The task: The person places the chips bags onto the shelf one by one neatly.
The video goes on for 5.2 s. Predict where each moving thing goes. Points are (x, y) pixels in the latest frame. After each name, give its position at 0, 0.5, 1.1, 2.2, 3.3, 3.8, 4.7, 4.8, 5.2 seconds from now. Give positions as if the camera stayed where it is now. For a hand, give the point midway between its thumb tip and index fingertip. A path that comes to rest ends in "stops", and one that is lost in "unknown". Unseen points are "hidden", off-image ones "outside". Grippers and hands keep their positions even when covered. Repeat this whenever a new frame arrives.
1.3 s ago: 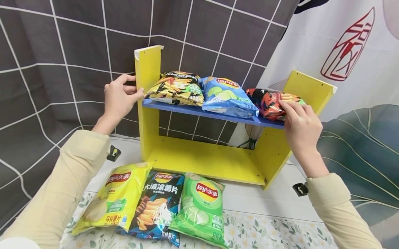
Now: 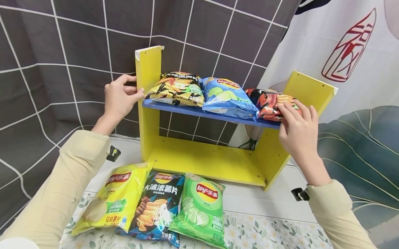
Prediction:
green chips bag: (200, 208) (200, 208) (200, 208) (200, 208) (200, 208) (200, 205) (203, 198) (204, 197) (204, 193)
right hand: (286, 112) (283, 127) (249, 159) (211, 202) (197, 226) (200, 222) (210, 205) (211, 201) (217, 200)

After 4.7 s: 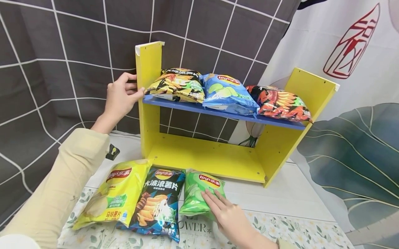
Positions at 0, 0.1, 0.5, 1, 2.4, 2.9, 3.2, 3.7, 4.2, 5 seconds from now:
green chips bag: (203, 194) (204, 194) (204, 189) (197, 175) (176, 154) (173, 152) (174, 149) (173, 146) stops
right hand: (210, 202) (211, 198) (217, 196) (210, 182) (178, 153) (175, 151) (175, 155) (175, 157) (174, 158) (168, 158)

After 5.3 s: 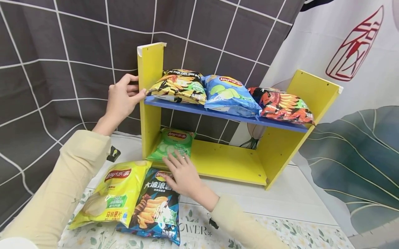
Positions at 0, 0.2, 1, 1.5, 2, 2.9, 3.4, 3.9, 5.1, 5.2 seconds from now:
dark blue wavy chips bag: (157, 204) (157, 204) (157, 204) (157, 203) (157, 201) (166, 201) (175, 204) (198, 204) (215, 173) (215, 173)
right hand: (165, 167) (160, 179) (151, 220) (155, 222) (160, 215) (176, 208) (188, 210) (213, 213) (227, 181) (226, 181)

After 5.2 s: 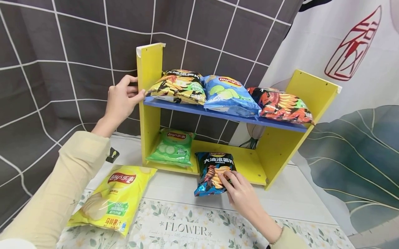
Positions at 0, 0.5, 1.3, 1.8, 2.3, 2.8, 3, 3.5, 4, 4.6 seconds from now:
dark blue wavy chips bag: (214, 173) (214, 166) (210, 155) stops
right hand: (226, 181) (222, 179) (218, 165) (215, 164) (214, 165) (209, 166) (202, 166) (177, 178) (142, 206) (118, 226)

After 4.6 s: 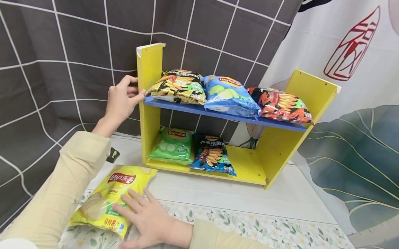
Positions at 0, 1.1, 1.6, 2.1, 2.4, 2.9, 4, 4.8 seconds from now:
yellow chips bag: (113, 199) (120, 201) (127, 205) (130, 206) (130, 206) (136, 205) (167, 202) (210, 160)
right hand: (118, 226) (133, 226) (147, 230) (132, 227) (130, 222) (143, 213) (188, 201) (235, 165)

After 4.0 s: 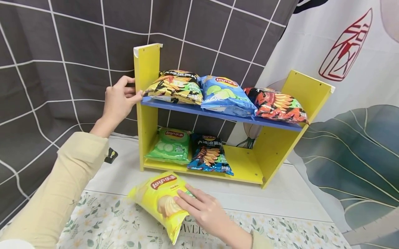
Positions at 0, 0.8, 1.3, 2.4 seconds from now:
yellow chips bag: (165, 201) (207, 159) (232, 146) (241, 155)
right hand: (185, 201) (232, 164) (253, 152) (252, 162)

